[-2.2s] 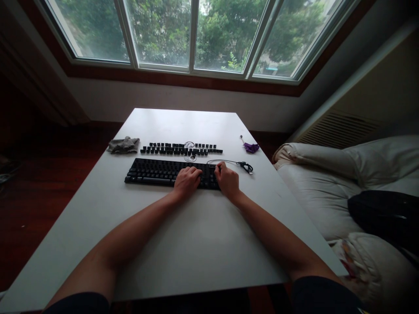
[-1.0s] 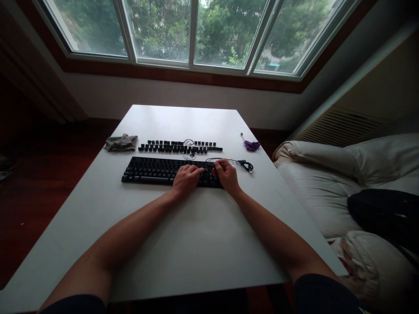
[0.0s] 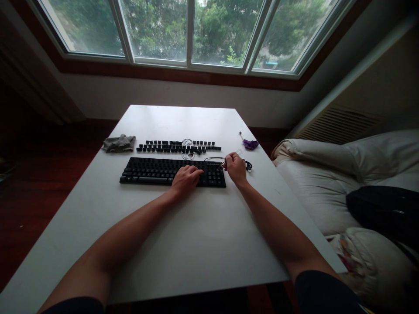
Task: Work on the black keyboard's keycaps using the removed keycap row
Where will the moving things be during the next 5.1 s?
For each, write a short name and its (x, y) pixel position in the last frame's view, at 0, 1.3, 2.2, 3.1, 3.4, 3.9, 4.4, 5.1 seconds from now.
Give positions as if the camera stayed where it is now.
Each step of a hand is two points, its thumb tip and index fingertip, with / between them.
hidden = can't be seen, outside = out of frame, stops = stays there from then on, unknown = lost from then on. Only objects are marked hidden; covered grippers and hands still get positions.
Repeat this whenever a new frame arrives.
small keycap puller: (225, 164) (218, 169) (221, 168) (218, 168) (216, 168) hidden hidden hidden
small black keycap: hidden hidden hidden hidden hidden (202, 172) (211, 152) (210, 149)
left hand: (198, 176)/(203, 173) (199, 177)/(204, 174) (198, 176)/(202, 173) (198, 175)/(202, 167) (198, 174)/(201, 164) (201, 175)/(201, 171) (200, 178)/(203, 173) (200, 179)/(202, 177)
right hand: (228, 156)/(226, 160) (219, 165)/(219, 165) (226, 160)/(223, 163) (222, 162)/(219, 166) (219, 165)/(215, 168) (206, 175)/(203, 171) (214, 155)/(213, 151) (210, 152)/(209, 149)

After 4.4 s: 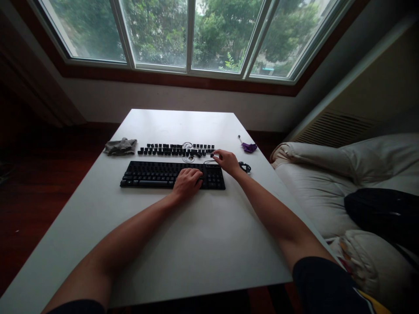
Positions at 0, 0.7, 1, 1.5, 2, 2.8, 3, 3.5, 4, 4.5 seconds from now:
small black keycap: (212, 155) (210, 153) (204, 152) (196, 158) (196, 158) (194, 157) (195, 157) (196, 158) (194, 161) (196, 162)
left hand: (202, 181)/(204, 176) (201, 181)/(203, 180) (201, 182)/(203, 180) (201, 181)/(202, 179) (201, 181)/(202, 180) (201, 181)/(202, 179) (201, 181)/(202, 179) (201, 181)/(203, 180) (193, 174)/(196, 172) (193, 175)/(198, 171)
right hand: (214, 158)/(213, 155) (211, 156)/(210, 152) (205, 154)/(205, 153) (198, 160)/(199, 157) (196, 160)/(198, 158) (198, 160)/(195, 157) (200, 159)/(197, 156) (198, 160)/(199, 157) (198, 164)/(197, 160) (200, 165)/(199, 162)

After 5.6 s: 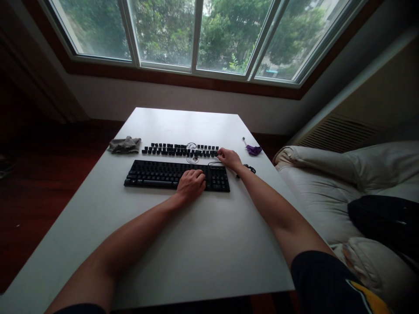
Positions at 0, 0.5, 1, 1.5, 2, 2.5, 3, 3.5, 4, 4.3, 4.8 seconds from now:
small black keycap: (238, 176) (238, 176) (238, 176) (238, 176) (231, 171) (228, 170) (225, 155) (222, 155) stops
right hand: (219, 157)/(218, 154) (219, 157)/(218, 154) (228, 157)/(227, 156) (239, 178)/(237, 172) (232, 174)/(232, 169) (229, 173)/(229, 166) (226, 158)/(225, 154) (223, 158)/(221, 155) stops

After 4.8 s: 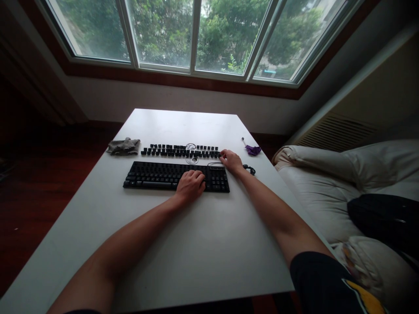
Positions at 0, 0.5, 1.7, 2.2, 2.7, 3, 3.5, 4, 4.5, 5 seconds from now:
black keyboard: (177, 176) (177, 176) (199, 181) (196, 180) (201, 179) stops
left hand: (204, 183)/(205, 180) (205, 185)/(206, 181) (157, 176)/(152, 171) (187, 199)/(189, 181) (196, 201)/(199, 182) (191, 197)/(196, 184) (149, 167)/(152, 166) (152, 169)/(156, 168) (153, 170)/(158, 168) (152, 172)/(156, 172)
right hand: (222, 158)/(221, 155) (232, 163)/(228, 164) (241, 175)/(242, 176) (242, 175)/(242, 176) (247, 174)/(247, 175) (252, 174)/(256, 167) (228, 171)/(222, 161) (172, 166)/(169, 163) (166, 163)/(161, 162) (166, 163)/(164, 163)

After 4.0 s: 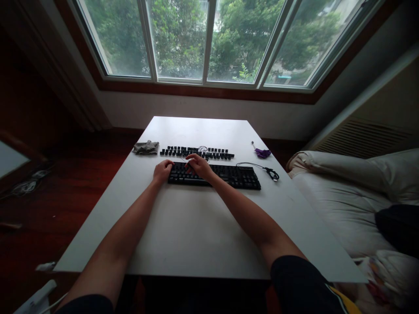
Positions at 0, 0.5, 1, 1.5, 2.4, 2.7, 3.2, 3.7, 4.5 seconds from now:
small keycap puller: (187, 164) (183, 163) (183, 161) (183, 159) (181, 162) (178, 162) (172, 161) (173, 162) (178, 164)
right hand: (189, 162)/(187, 160) (185, 159)/(180, 159) (184, 159)/(182, 159) (185, 160)/(184, 153) (181, 160)/(181, 164) (178, 159)/(179, 163) (172, 165)/(173, 166) (174, 166)/(173, 168) (179, 159)/(179, 161)

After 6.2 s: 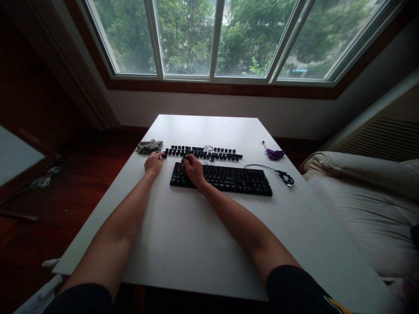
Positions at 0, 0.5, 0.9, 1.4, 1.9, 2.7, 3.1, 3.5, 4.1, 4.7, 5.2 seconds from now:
small keycap puller: (183, 160) (184, 160) (179, 163) (178, 163) (179, 165) (179, 166) (179, 166) (179, 167) (177, 167) (174, 167) (177, 166)
left hand: (162, 159)/(164, 154) (170, 164)/(173, 162) (174, 169)/(176, 167) stops
right hand: (184, 159)/(184, 161) (184, 160)/(184, 160) (180, 166)/(181, 166) (179, 168)/(179, 168) (180, 166)/(180, 167) (181, 166)/(180, 166) (181, 165)/(180, 165) (179, 168)/(180, 169) (178, 167)/(178, 168) (175, 172)/(175, 172) (180, 169)/(179, 168)

